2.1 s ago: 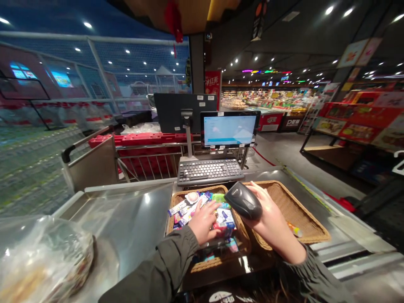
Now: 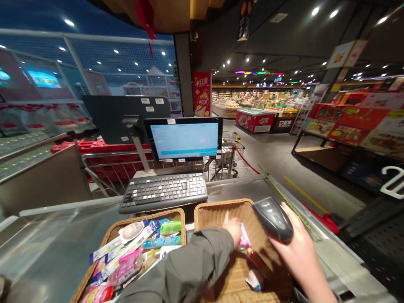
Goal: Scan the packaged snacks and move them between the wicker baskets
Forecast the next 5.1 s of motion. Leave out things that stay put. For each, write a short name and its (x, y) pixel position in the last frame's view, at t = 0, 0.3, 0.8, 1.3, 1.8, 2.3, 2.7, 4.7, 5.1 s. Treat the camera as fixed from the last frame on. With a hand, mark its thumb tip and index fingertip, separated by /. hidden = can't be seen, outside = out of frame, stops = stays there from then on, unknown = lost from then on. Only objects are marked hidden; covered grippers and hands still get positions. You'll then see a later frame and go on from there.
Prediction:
black handheld barcode scanner: (273, 220) (274, 219) (262, 229) (225, 247) (195, 271) (179, 288) (169, 279) (271, 220) (273, 221)
bright pink candy case: hidden (231, 191) (202, 188) (181, 196) (162, 200) (153, 199) (145, 221) (145, 278) (145, 278)
right hand: (268, 226)/(271, 210) (267, 227)/(273, 209) (256, 240)/(260, 217) (222, 260)/(220, 228) (192, 287)/(187, 249) (181, 302)/(172, 266) (166, 296)/(163, 261) (268, 228)/(269, 208) (269, 227)/(270, 208)

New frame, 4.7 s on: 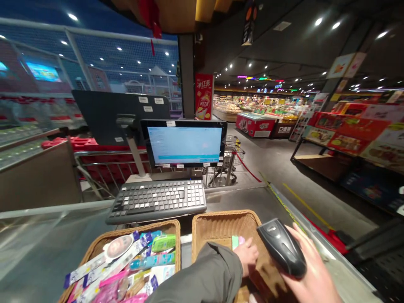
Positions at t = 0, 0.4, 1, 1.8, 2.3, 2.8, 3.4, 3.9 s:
black handheld barcode scanner: (282, 247) (284, 249) (281, 249) (294, 251) (287, 265) (255, 277) (203, 298) (191, 298)
pale pink rectangular candy pack: hidden hidden hidden (245, 220) (221, 204) (189, 214) (160, 249) (142, 272)
right hand: (278, 257)/(280, 232) (280, 256)/(280, 233) (276, 257)/(278, 236) (286, 261)/(291, 238) (278, 273)/(281, 245) (249, 293)/(248, 258) outside/(198, 280) outside/(187, 281)

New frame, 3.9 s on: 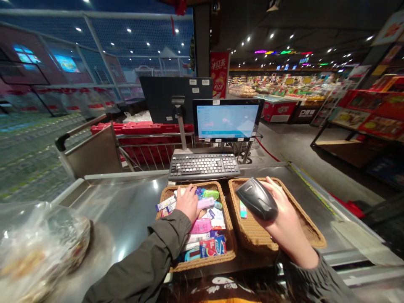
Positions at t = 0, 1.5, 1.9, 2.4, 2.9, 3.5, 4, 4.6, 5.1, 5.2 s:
black handheld barcode scanner: (257, 199) (270, 197) (253, 196) (239, 197) (270, 190) (301, 186) (307, 182) (321, 181) (292, 188) (279, 190)
pale pink rectangular candy pack: (205, 203) (209, 147) (196, 165) (185, 200) (183, 201) (180, 203) stops
green, pink and teal candy pack: (243, 210) (243, 210) (243, 210) (243, 210) (243, 210) (248, 206) (252, 203) (276, 189) (253, 153) (245, 149)
left hand: (201, 207)/(198, 200) (201, 153)/(200, 145) (190, 172)/(188, 164) (179, 206)/(179, 201) (210, 205)/(207, 194) (256, 211)/(254, 205) (259, 210)/(257, 204) (269, 192)/(270, 184) (243, 158)/(245, 151) (234, 155)/(236, 147)
right hand: (254, 207)/(253, 192) (263, 208)/(261, 189) (247, 207)/(246, 191) (236, 207)/(234, 186) (264, 201)/(265, 184) (295, 197)/(298, 181) (303, 190)/(306, 174) (313, 190)/(321, 174) (285, 197)/(290, 174) (274, 198)/(277, 175)

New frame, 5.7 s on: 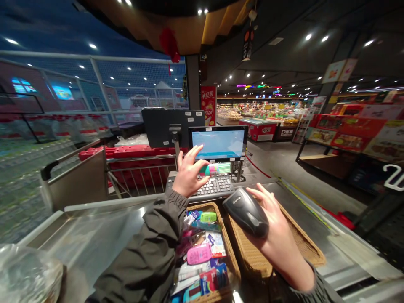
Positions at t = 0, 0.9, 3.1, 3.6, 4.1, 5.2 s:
black handheld barcode scanner: (246, 213) (232, 227) (310, 209) (306, 206) (314, 201) (277, 204)
green, pink and teal candy pack: (216, 169) (192, 187) (200, 230) stops
left hand: (207, 175)/(209, 167) (188, 194)/(187, 187) unknown
right hand: (243, 222)/(242, 199) (226, 241)/(227, 217) (307, 215)/(305, 201) (304, 211)/(302, 197) (311, 211)/(312, 195) (275, 216)/(270, 197)

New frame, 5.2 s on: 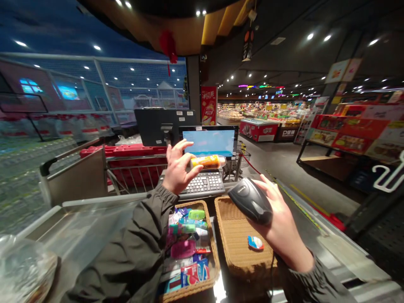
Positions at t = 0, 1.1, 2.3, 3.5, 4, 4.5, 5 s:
black handheld barcode scanner: (251, 201) (227, 209) (229, 221) (287, 202) (282, 197) (292, 201) (279, 199)
small orange candy bottle: (207, 162) (204, 160) (204, 250) hidden hidden hidden (202, 244)
egg-shaped candy pack: (256, 243) (256, 243) (256, 243) (256, 243) (260, 238) (265, 231) (239, 177)
left hand: (202, 166)/(197, 162) (194, 156)/(195, 169) (205, 229)/(206, 217) (255, 241)/(255, 234) unknown
right hand: (247, 212)/(245, 194) (224, 218)/(223, 196) (228, 232)/(228, 214) (285, 208)/(285, 196) (279, 202)/(281, 190) (287, 207)/(291, 193) (275, 209)/(276, 194)

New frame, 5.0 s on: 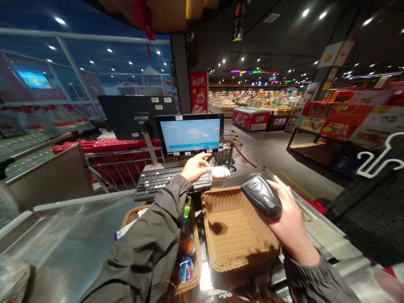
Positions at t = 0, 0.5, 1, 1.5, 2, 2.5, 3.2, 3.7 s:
black handheld barcode scanner: (262, 196) (220, 206) (201, 217) (177, 231) (152, 254) (141, 271) (163, 263) (218, 262)
egg-shaped candy pack: (220, 173) (184, 166) (165, 175) (142, 187) (114, 207) (107, 220) outside hidden
left hand: (211, 170)/(211, 172) (174, 162)/(174, 165) (158, 170)/(158, 175) (134, 181)/(135, 185) (106, 199)/(109, 203) (102, 212)/(106, 214) (119, 269)/(121, 264) (161, 260)/(172, 244)
right hand: (257, 207)/(259, 190) (218, 217)/(216, 195) (199, 230)/(197, 209) (172, 247)/(172, 221) (150, 270)/(147, 244) (135, 294)/(137, 263) (160, 285)/(159, 258) (211, 279)/(214, 248)

